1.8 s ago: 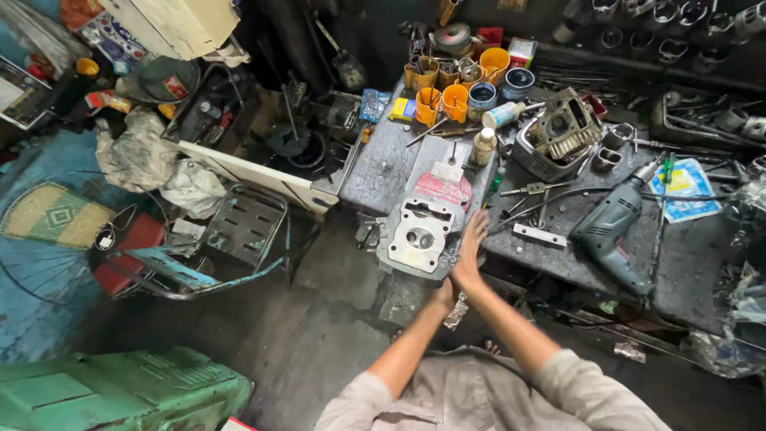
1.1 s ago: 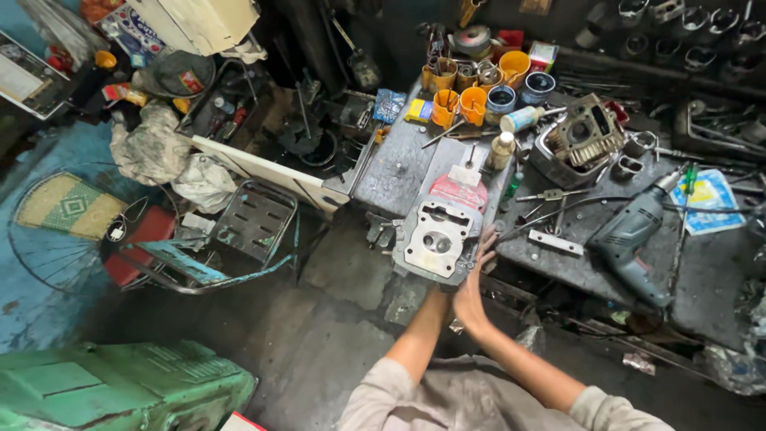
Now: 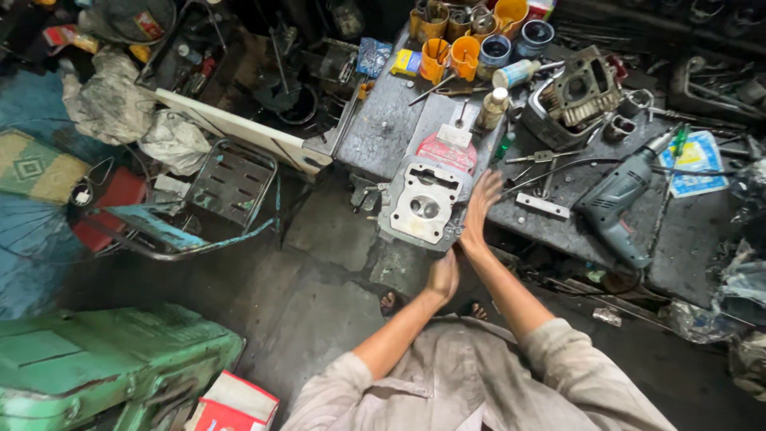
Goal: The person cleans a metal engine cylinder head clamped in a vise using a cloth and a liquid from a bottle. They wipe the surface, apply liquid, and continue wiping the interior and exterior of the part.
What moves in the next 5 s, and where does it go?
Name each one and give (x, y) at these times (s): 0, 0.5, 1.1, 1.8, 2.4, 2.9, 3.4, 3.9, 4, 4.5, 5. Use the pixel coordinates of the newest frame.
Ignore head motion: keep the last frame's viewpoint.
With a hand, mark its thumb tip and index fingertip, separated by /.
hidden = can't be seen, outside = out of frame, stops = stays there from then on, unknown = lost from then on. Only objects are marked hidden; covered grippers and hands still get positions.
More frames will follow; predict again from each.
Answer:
right hand: (449, 203)/(488, 178) (449, 205)/(485, 180) (447, 213)/(478, 187) (459, 205)/(491, 185) (448, 220)/(476, 196) (439, 222)/(465, 193) (444, 210)/(481, 185) (447, 209)/(486, 185) (450, 214)/(483, 188) (448, 221)/(479, 196) (453, 221)/(474, 198)

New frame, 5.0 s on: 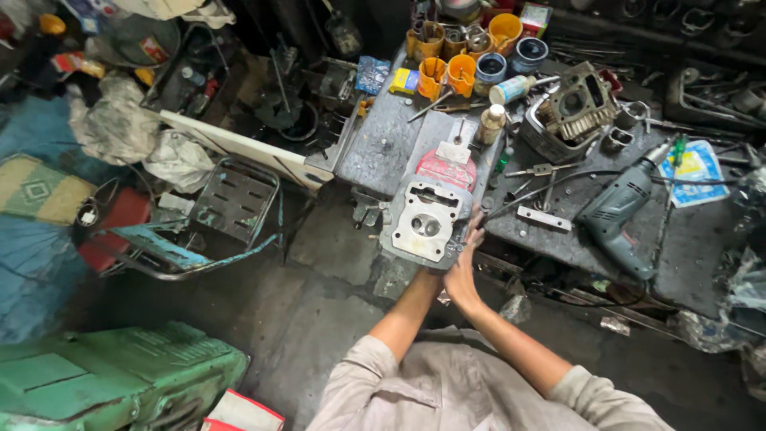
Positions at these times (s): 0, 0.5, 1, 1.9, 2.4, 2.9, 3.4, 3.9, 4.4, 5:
left hand: (455, 229)/(474, 219) (450, 226)/(469, 212) (454, 231)/(472, 216) (454, 235)/(469, 223) (454, 237)/(465, 225) (452, 251)/(467, 240) (450, 300)/(451, 289) (457, 284)/(457, 263) (444, 279)/(449, 262) (432, 266)/(434, 252)
right hand: (452, 228)/(474, 205) (448, 227)/(478, 202) (450, 219)/(487, 193) (450, 224)/(482, 197) (450, 218)/(490, 191) (456, 213)/(482, 184) (469, 263)/(464, 268) (470, 264)/(470, 267) (460, 255)/(460, 260) (453, 256)/(452, 262)

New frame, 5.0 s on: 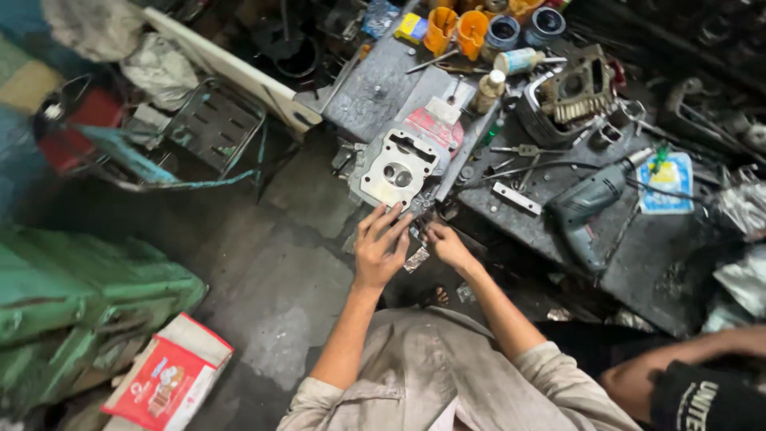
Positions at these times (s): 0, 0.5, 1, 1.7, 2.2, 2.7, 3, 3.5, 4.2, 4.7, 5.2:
left hand: (402, 232)/(407, 217) (392, 238)/(389, 230) (434, 246)/(436, 246) (425, 214)/(441, 208) (426, 207)/(446, 198) (433, 217)/(447, 209) (425, 212)/(444, 196) (424, 213)/(444, 201) (430, 206)/(454, 199) (436, 202)/(458, 185) (433, 207)/(458, 198)
right hand: (426, 233)/(425, 239) (431, 238)/(430, 242) (439, 248)/(439, 243) (444, 195)/(471, 179) (426, 196)/(466, 180) (422, 188)/(462, 172) (427, 191)/(468, 170) (426, 190)/(465, 173) (425, 197)/(461, 170) (431, 207)/(460, 179) (435, 193)/(464, 177)

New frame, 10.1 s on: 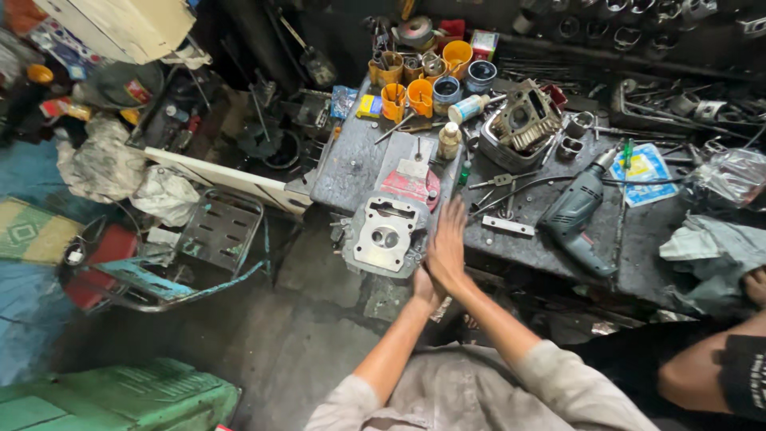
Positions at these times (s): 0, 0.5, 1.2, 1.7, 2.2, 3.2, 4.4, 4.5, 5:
left hand: (430, 250)/(446, 236) (428, 250)/(443, 230) (426, 253)/(446, 242) (425, 254)/(445, 242) (419, 259)/(438, 245) (422, 263)/(442, 255) (416, 297)/(418, 282) (420, 291)/(423, 280) (403, 283)/(410, 279)
right hand: (432, 234)/(450, 209) (429, 245)/(449, 217) (433, 225)/(456, 206) (434, 220)/(456, 201) (428, 227)/(445, 204) (427, 223)/(449, 202) (443, 227)/(436, 215) (444, 166)/(465, 133) (450, 139)/(469, 108)

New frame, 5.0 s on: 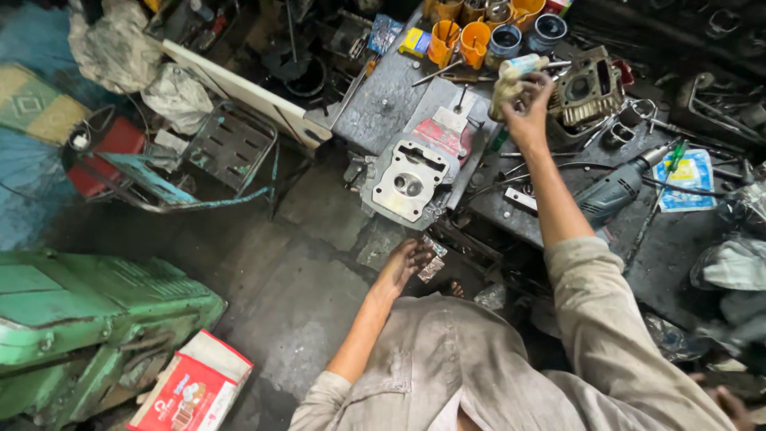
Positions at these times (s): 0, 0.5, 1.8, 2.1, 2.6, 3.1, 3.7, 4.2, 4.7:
small yellowish plastic bottle: (507, 93) (463, 140) (438, 183) (435, 180) (484, 139) (465, 151) (454, 178) (452, 192) (450, 189)
left hand: (413, 242)/(421, 239) (453, 248)/(447, 245) (449, 247)/(457, 255) (447, 245)/(455, 254) (444, 242)/(455, 249) stops
right hand: (502, 103)/(534, 71) (462, 164)/(471, 109) (450, 203)/(428, 182) (442, 197)/(426, 179) (507, 118)/(484, 111) (468, 170)/(487, 112) (453, 193)/(467, 146) (453, 206)/(470, 166) (444, 205)/(464, 168)

